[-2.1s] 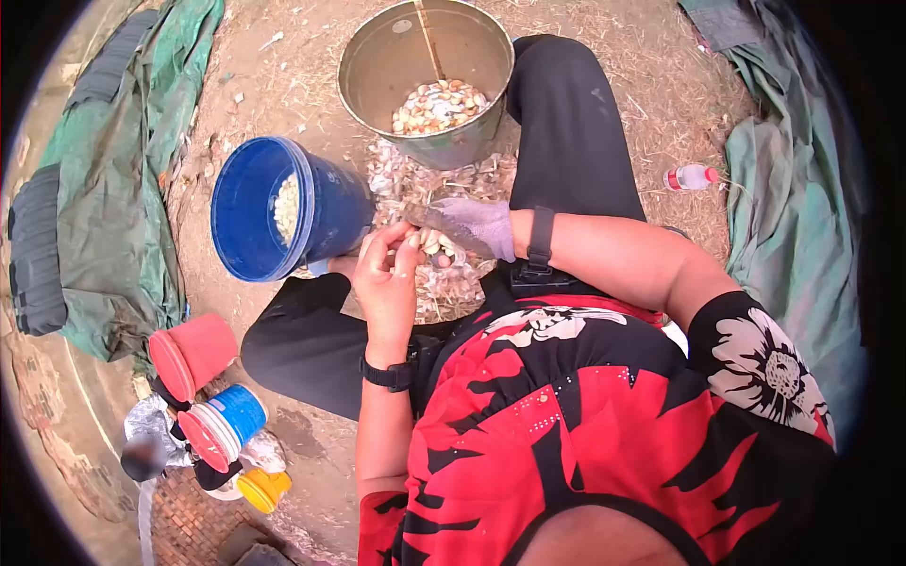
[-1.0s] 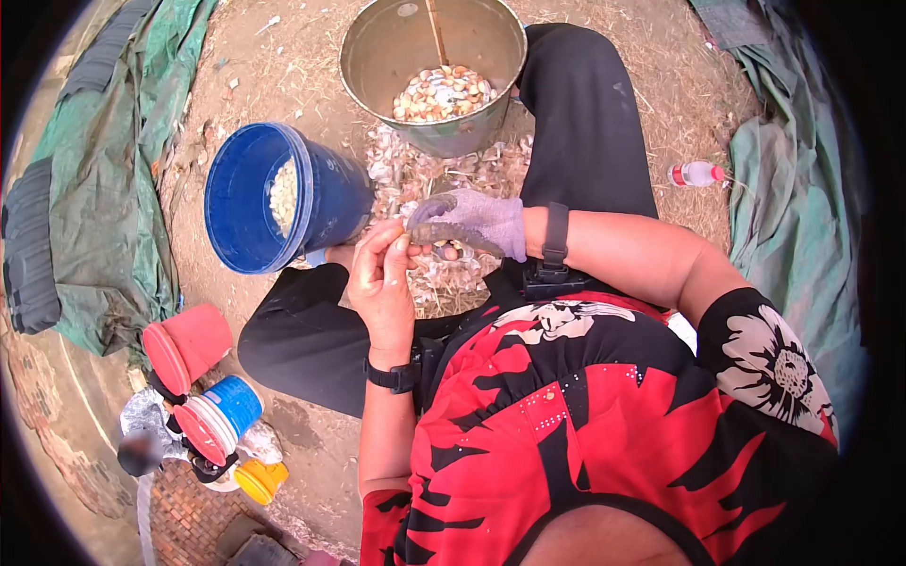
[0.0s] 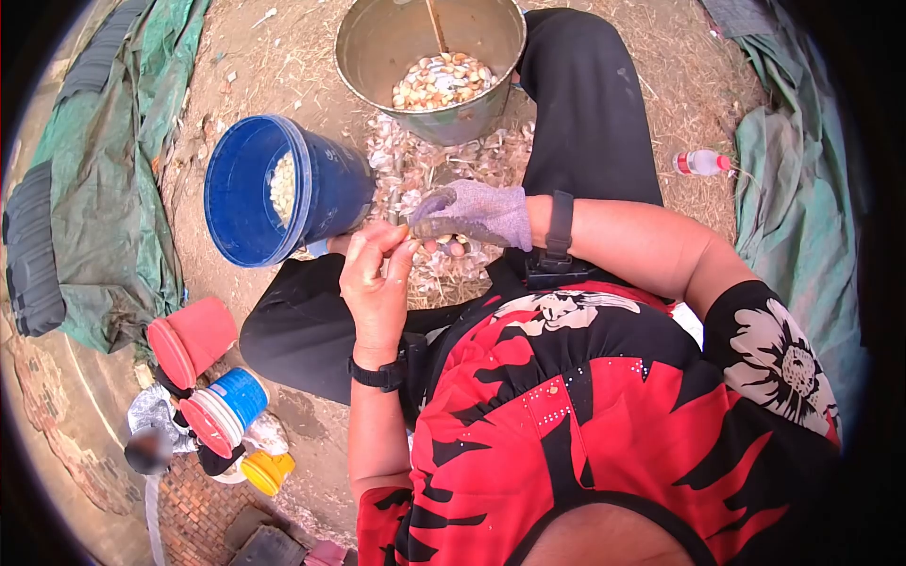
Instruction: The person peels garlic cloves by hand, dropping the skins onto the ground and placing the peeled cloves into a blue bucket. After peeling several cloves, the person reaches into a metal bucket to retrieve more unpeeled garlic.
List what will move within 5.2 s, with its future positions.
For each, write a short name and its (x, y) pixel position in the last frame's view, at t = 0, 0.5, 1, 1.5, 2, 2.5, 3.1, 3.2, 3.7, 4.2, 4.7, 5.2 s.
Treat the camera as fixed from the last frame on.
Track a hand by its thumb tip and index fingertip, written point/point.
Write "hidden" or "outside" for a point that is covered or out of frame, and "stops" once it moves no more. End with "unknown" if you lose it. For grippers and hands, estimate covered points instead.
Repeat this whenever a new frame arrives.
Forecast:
garlic clove: (409, 232) (411, 224) (416, 233) (414, 225) (388, 239) (410, 240) (410, 239) (402, 238) (409, 247) (416, 236) (404, 248) (402, 242)

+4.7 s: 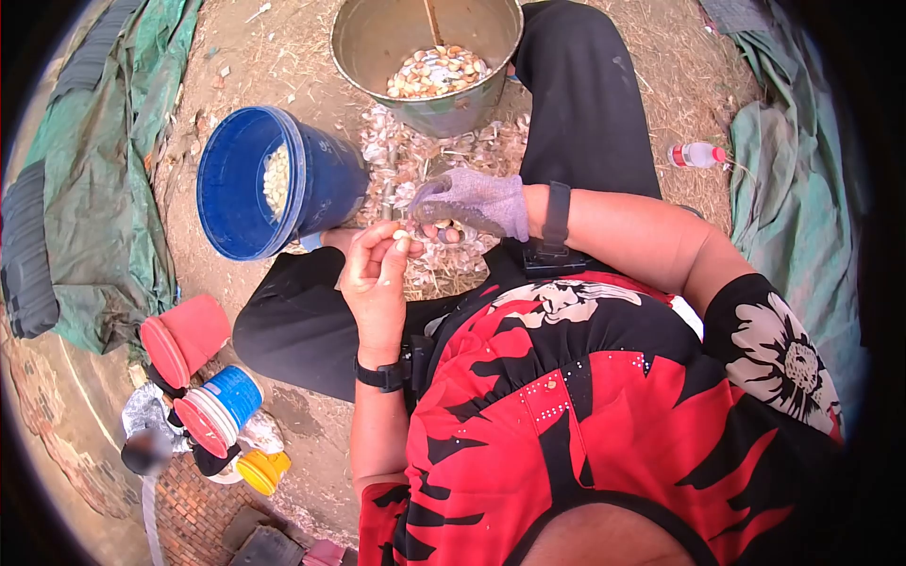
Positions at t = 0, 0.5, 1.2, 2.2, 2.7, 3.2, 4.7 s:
left hand: (402, 244)/(397, 226) (394, 236)/(386, 225) (396, 229)/(399, 219) (292, 199)/(283, 185) (390, 205)/(383, 189) (407, 220)/(404, 193) (398, 243)/(395, 222)
right hand: (416, 212)/(413, 224) (418, 215)/(409, 225) (414, 216)/(408, 223) (415, 174)/(404, 204) (420, 179)/(408, 209) (417, 184)/(408, 216) (419, 212)/(412, 223)

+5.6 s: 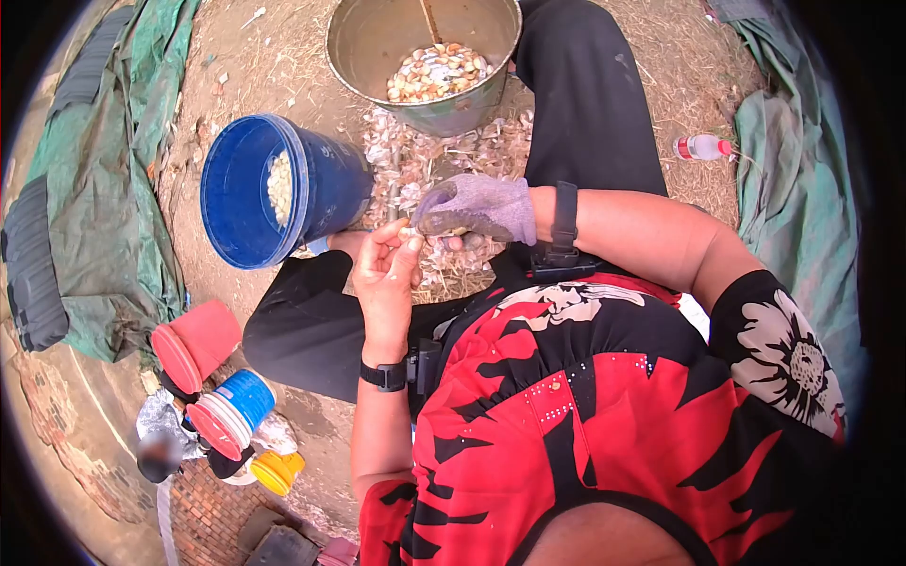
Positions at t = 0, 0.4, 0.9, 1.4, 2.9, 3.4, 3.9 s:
handful of garlic cloves: (456, 231) hidden hidden hidden (448, 219) (448, 208) (437, 190)
garlic clove: (409, 233) (400, 239) (417, 235) (386, 245) (421, 245) (380, 233) (395, 213)
left hand: (415, 240)/(405, 221) (402, 248)/(397, 229) (422, 247)/(413, 222) (384, 253)/(378, 242) (408, 241)/(416, 227) (363, 247)/(375, 219) (397, 225)/(392, 202)
right hand: (425, 222)/(426, 236) (426, 223)/(418, 224) (427, 226)/(427, 234) (429, 220)/(427, 224) (428, 239)/(418, 240) (437, 179)/(417, 201) (411, 205)/(406, 208)

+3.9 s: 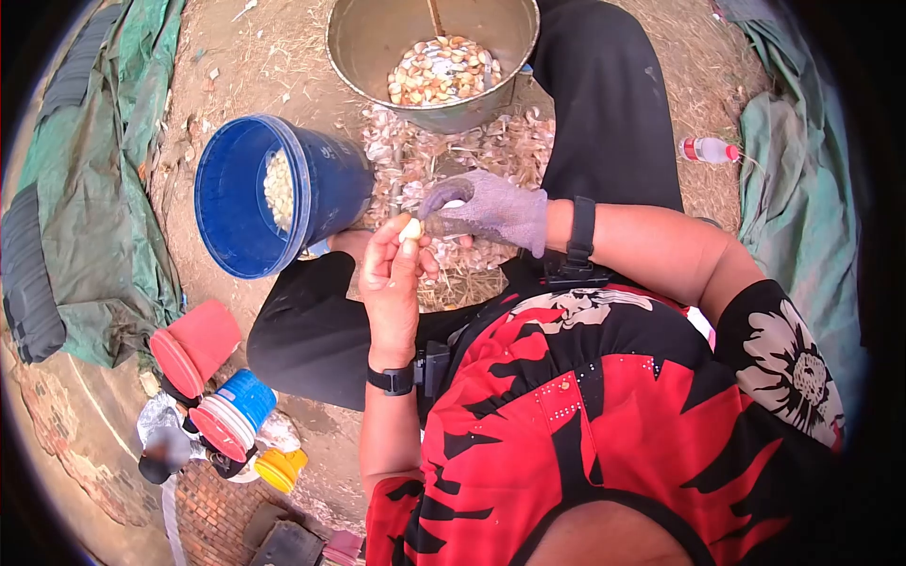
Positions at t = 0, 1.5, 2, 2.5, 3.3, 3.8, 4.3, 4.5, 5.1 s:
handful of garlic cloves: (454, 205) (465, 212) (462, 212) (461, 221) (459, 216) (458, 213) (459, 223) (478, 232) hidden
garlic clove: hidden (448, 203) (452, 218) (413, 227) (410, 240) hidden hidden hidden hidden
garlic clove: hidden hidden hidden hidden hidden hidden (433, 222) (427, 240) (425, 255)
left hand: (414, 243)/(407, 217) (463, 236)/(470, 204) (454, 236)/(448, 213) (409, 238)/(402, 210) (413, 243)/(406, 226) (401, 263)/(409, 233) (429, 237)/(424, 224) (421, 248)/(429, 244) (420, 258)/(421, 249)
right hand: (428, 223)/(421, 223) (456, 226)/(440, 212) (461, 179)/(427, 188) (440, 200)/(434, 211) (440, 226)/(437, 232) (447, 191)/(427, 202) (453, 254)/(421, 229) (444, 222)/(429, 224) (446, 246)/(435, 250)

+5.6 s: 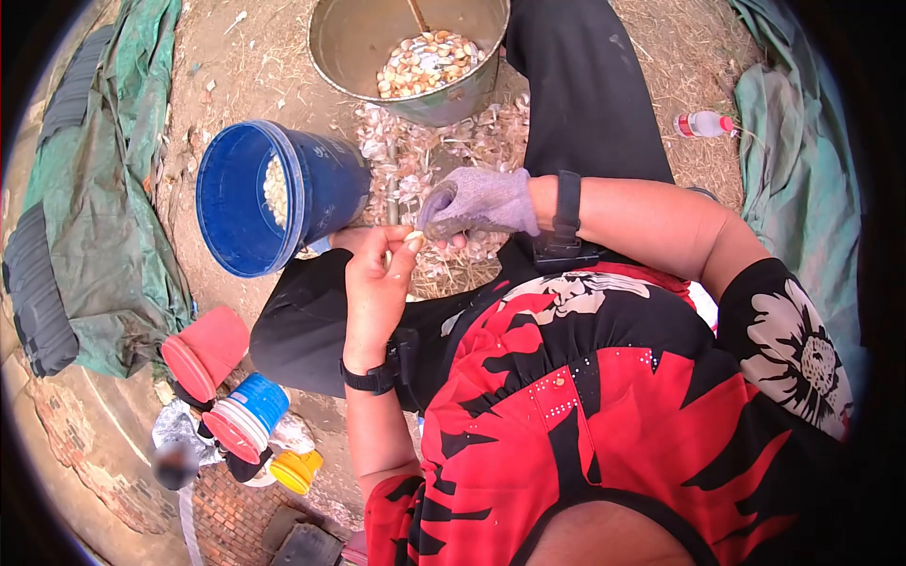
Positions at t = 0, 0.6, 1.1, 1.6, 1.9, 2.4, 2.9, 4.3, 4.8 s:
garlic clove: (415, 241) (409, 229) (396, 230) (413, 226) (404, 229) (386, 234) (401, 225) (291, 221) hidden
left hand: (416, 242)/(415, 236) (411, 236)/(413, 218) (399, 234)/(401, 217) (414, 244)/(411, 219) (422, 246)/(417, 221) (383, 235)/(384, 224) (405, 229)/(401, 221) (277, 227)/(294, 205) (281, 188)/(294, 182)
right hand: (431, 233)/(427, 237) (421, 221)/(419, 233) (421, 214)/(419, 216) (427, 221)/(420, 226) (429, 224)/(424, 228) (420, 208)/(419, 215) (419, 217)/(415, 222) (421, 194)/(419, 211) (434, 140)/(427, 156)

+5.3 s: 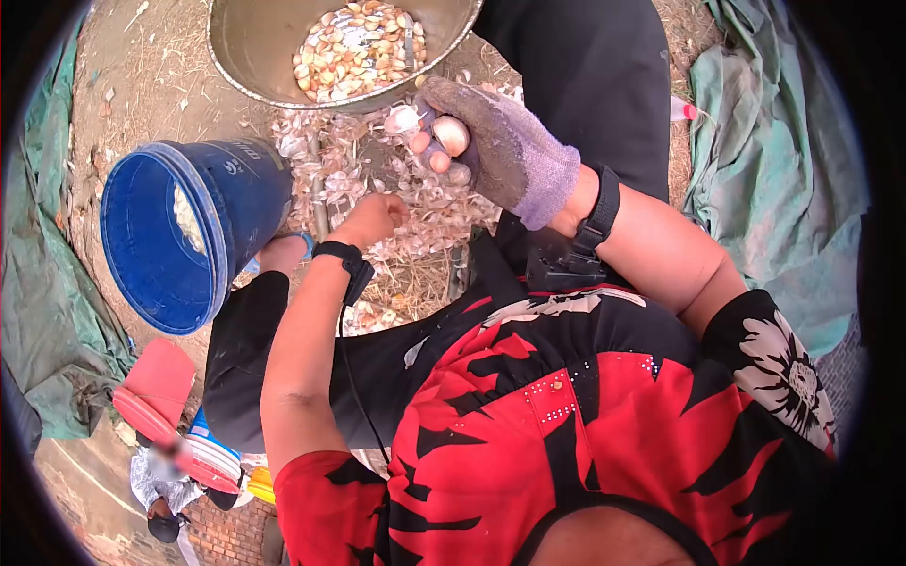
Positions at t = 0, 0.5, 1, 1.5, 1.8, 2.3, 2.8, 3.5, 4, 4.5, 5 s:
handful of garlic cloves: (450, 136) (417, 138) (418, 166) hidden hidden hidden hidden hidden hidden hidden hidden
garlic clove: hidden hidden hidden (358, 265) (384, 306) (376, 310) (383, 301) (380, 307) (379, 302) (385, 292) (437, 477)
left hand: (401, 221)/(405, 218) (453, 209)/(451, 207) (407, 196)/(406, 197) (367, 270)/(354, 270) (393, 312)/(373, 307) (383, 325)/(365, 302) (384, 313)/(377, 294) (379, 317)/(375, 290) (385, 310)/(373, 292) (390, 303)/(379, 283) (418, 497)/(445, 455)
right hand: (437, 87)/(422, 121) (417, 105)/(396, 126) (408, 131)/(386, 157) (391, 225)/(387, 238) (408, 299)/(406, 304) (402, 297)/(401, 300) (404, 296)/(395, 293) (404, 294)/(390, 288) (407, 296)/(393, 290) (400, 289)/(387, 285) (389, 251)/(384, 263)

